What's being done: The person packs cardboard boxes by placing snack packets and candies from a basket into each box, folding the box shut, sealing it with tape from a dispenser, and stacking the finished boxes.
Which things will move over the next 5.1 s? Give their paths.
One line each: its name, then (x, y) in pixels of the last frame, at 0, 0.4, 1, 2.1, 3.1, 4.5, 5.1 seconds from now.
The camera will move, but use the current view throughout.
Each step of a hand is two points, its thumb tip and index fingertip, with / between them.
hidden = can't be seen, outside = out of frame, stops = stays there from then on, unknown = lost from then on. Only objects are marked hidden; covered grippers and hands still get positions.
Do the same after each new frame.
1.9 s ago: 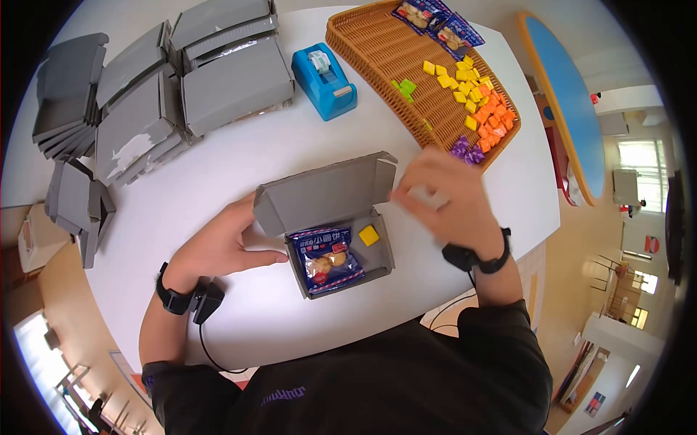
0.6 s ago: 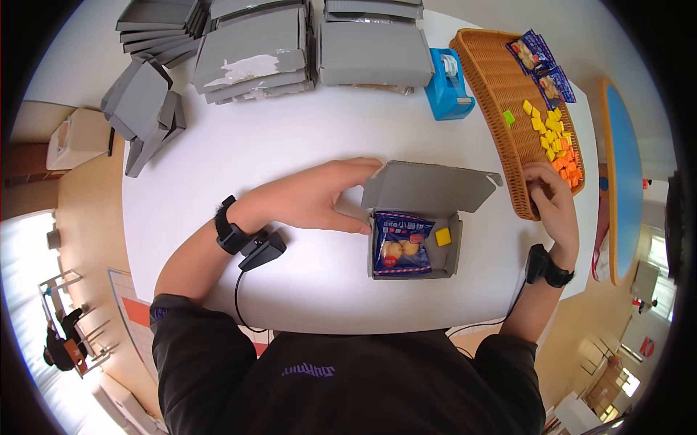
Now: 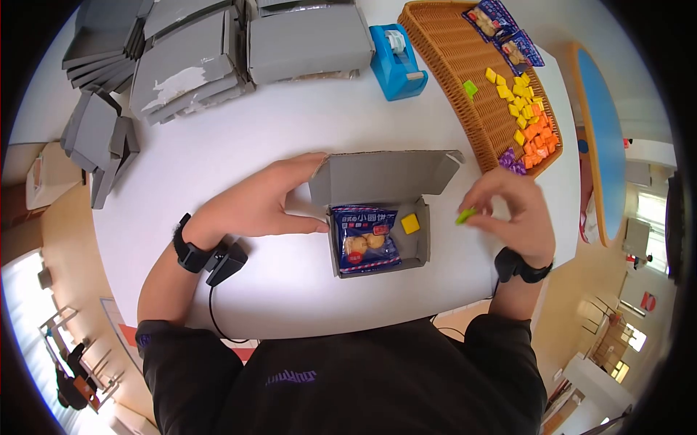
green square candy: (465, 216) (408, 245) (414, 239) stops
orange square candy: hidden hidden hidden hidden (528, 139) (422, 227) (422, 227)
right hand: (471, 210)/(474, 196) (417, 251)/(416, 243) (520, 153)/(528, 148) (533, 137)/(533, 123) (526, 141)/(528, 127) (526, 157)/(532, 147) (479, 220)/(486, 208)

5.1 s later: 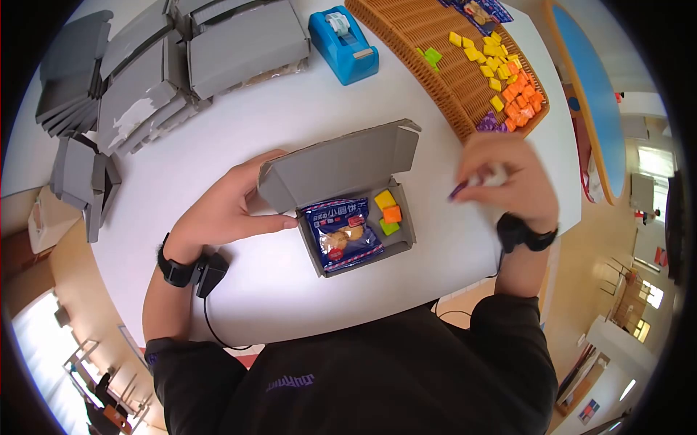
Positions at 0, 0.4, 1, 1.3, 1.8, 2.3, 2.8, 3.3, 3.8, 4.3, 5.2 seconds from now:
gray cardboard box: (350, 209) (350, 209) (355, 211) (356, 232) (357, 241) (353, 250) (363, 261) (356, 253) (357, 244) (348, 239) (328, 229)
purple wrapped candy: (457, 191) (432, 209) (395, 233) (395, 233) hidden hidden hidden hidden hidden hidden hidden
left hand: (291, 229)/(301, 164) (288, 228)/(299, 165) (268, 228)/(293, 179) (289, 246)/(317, 207) (300, 264)/(329, 228) (303, 279)/(326, 237) (322, 299)/(362, 268) (316, 292)/(349, 254) (323, 292)/(350, 253) (319, 284)/(346, 242) (298, 285)/(335, 223)
right hand: (458, 194)/(464, 180) (394, 239)/(399, 230) (417, 174)/(416, 132) (414, 203)/(391, 182) (414, 235)/(401, 224) (418, 252)/(391, 226) (420, 252)/(385, 225) (412, 249)/(380, 221) (408, 260)/(377, 225) (397, 255)/(381, 212) (386, 250)/(355, 178)

